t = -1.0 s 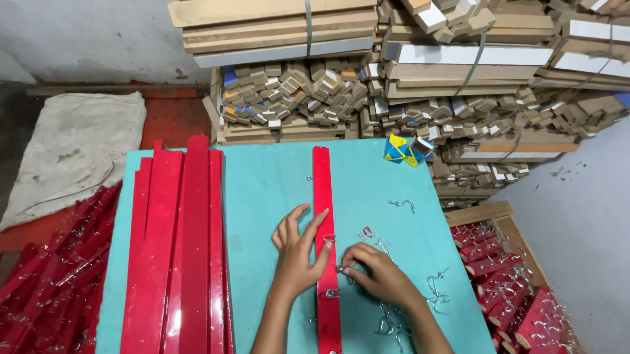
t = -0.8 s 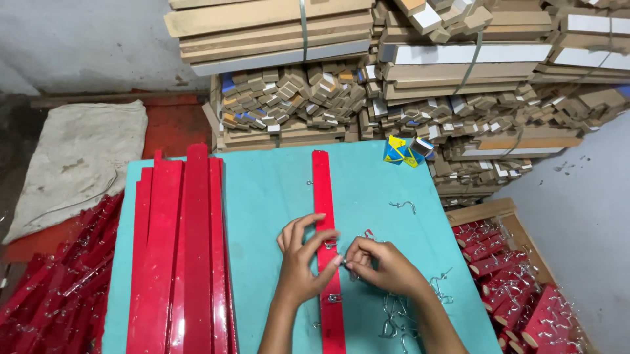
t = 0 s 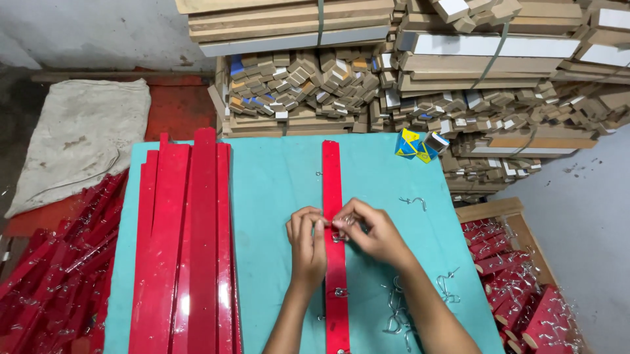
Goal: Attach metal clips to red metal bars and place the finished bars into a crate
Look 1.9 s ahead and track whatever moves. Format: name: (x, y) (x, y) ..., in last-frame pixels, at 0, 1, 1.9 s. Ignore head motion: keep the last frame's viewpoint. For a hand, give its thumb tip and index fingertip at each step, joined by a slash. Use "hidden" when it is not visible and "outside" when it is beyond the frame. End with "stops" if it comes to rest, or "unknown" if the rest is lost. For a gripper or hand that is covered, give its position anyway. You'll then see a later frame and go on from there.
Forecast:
small metal wire clip: (345, 221) (345, 189) (339, 188)
left hand: (317, 224)/(328, 225) (353, 241)/(337, 216) (351, 240)/(335, 216)
right hand: (337, 223)/(338, 224) (340, 189)/(345, 192) (335, 192)/(339, 190)

